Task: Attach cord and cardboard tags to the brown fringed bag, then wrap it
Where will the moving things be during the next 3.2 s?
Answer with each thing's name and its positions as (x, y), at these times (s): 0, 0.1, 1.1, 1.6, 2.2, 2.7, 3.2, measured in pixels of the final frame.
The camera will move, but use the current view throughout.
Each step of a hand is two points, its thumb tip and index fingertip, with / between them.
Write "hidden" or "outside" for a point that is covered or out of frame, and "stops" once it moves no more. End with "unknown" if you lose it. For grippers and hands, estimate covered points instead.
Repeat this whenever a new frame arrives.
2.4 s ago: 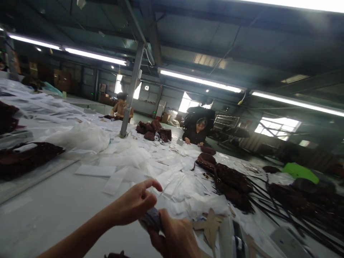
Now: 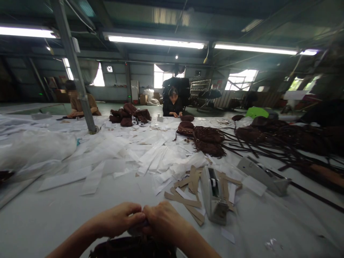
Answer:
coiled strap in translucent wrap: (141, 226) (141, 226) (136, 233) (135, 229) (133, 226) (134, 216) (134, 227)
cardboard strip: hidden hidden hidden hidden (182, 179) (180, 172) (140, 238)
left hand: (147, 213)/(141, 226) (148, 217)/(143, 227) (137, 221)/(137, 232) unknown
right hand: (142, 229)/(147, 218) (141, 231)/(149, 219) (130, 246)/(144, 228) (185, 191)/(184, 192) (185, 181)/(183, 184) (180, 174)/(179, 173) (141, 231)/(138, 241)

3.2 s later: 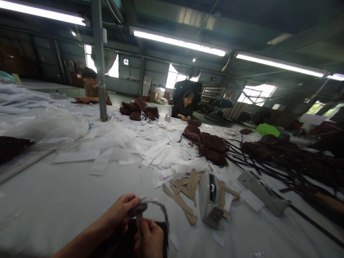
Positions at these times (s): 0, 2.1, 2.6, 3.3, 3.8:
coiled strap in translucent wrap: (138, 209) hidden (143, 197) (138, 198) (132, 208)
cardboard strip: (140, 221) hidden (142, 187) (139, 205) (135, 197)

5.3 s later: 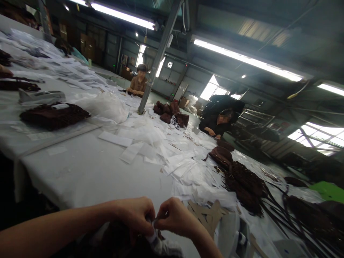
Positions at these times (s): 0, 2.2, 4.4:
coiled strap in translucent wrap: (154, 233) (148, 224) (152, 228)
left hand: (148, 233)/(147, 234) (150, 212)/(144, 216) (157, 221)/(152, 227)
right hand: (163, 224)/(157, 227) (156, 232)/(151, 214) (160, 242)/(155, 252)

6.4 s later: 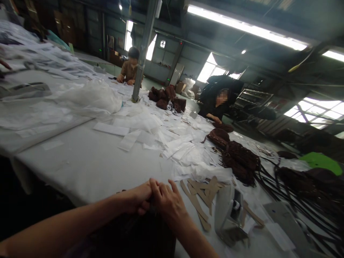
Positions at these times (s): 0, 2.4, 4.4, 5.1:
coiled strap in translucent wrap: (153, 199) (174, 193) stops
brown cord with metal clasp: hidden (137, 143) (150, 173) (155, 183)
left hand: (161, 183)/(164, 191) (137, 145)/(137, 146) (158, 176)/(154, 182) (157, 181)/(157, 188)

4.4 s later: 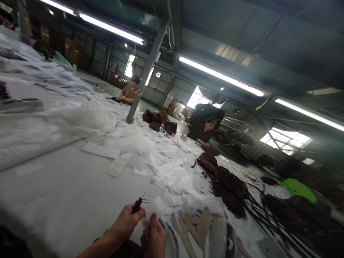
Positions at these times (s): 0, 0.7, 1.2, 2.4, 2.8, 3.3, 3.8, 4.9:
brown cord with metal clasp: (138, 204) (143, 218) (144, 234) (146, 236) (145, 236) (148, 233) (146, 239) (146, 238)
small white wrapping sheet: hidden (157, 227) (158, 229) (159, 232) (161, 230) (155, 230) (156, 231) (153, 220)
left hand: (147, 209)/(142, 215) (147, 215)/(145, 225) (150, 234)/(144, 244) (150, 234)/(149, 226) (150, 233)/(151, 223) (154, 228)/(151, 230) (152, 232)/(148, 242) (151, 227)/(145, 235)

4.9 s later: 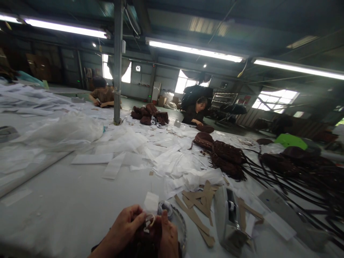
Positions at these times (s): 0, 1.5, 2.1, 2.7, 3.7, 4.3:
brown cord with metal clasp: (146, 223) (144, 222) (144, 219) (141, 217) (137, 208) (134, 202)
small white wrapping sheet: (151, 206) (150, 218) (151, 214) (155, 208) (152, 197) (145, 188)
left hand: (149, 211)/(145, 221) (143, 219)/(148, 215) (143, 218)/(148, 215) (140, 225)/(144, 222) (137, 207)/(136, 212) (132, 206)/(134, 205)
right hand: (161, 212)/(152, 225) (147, 222)/(144, 228) (146, 222)/(141, 226) (147, 224)/(145, 221) unknown

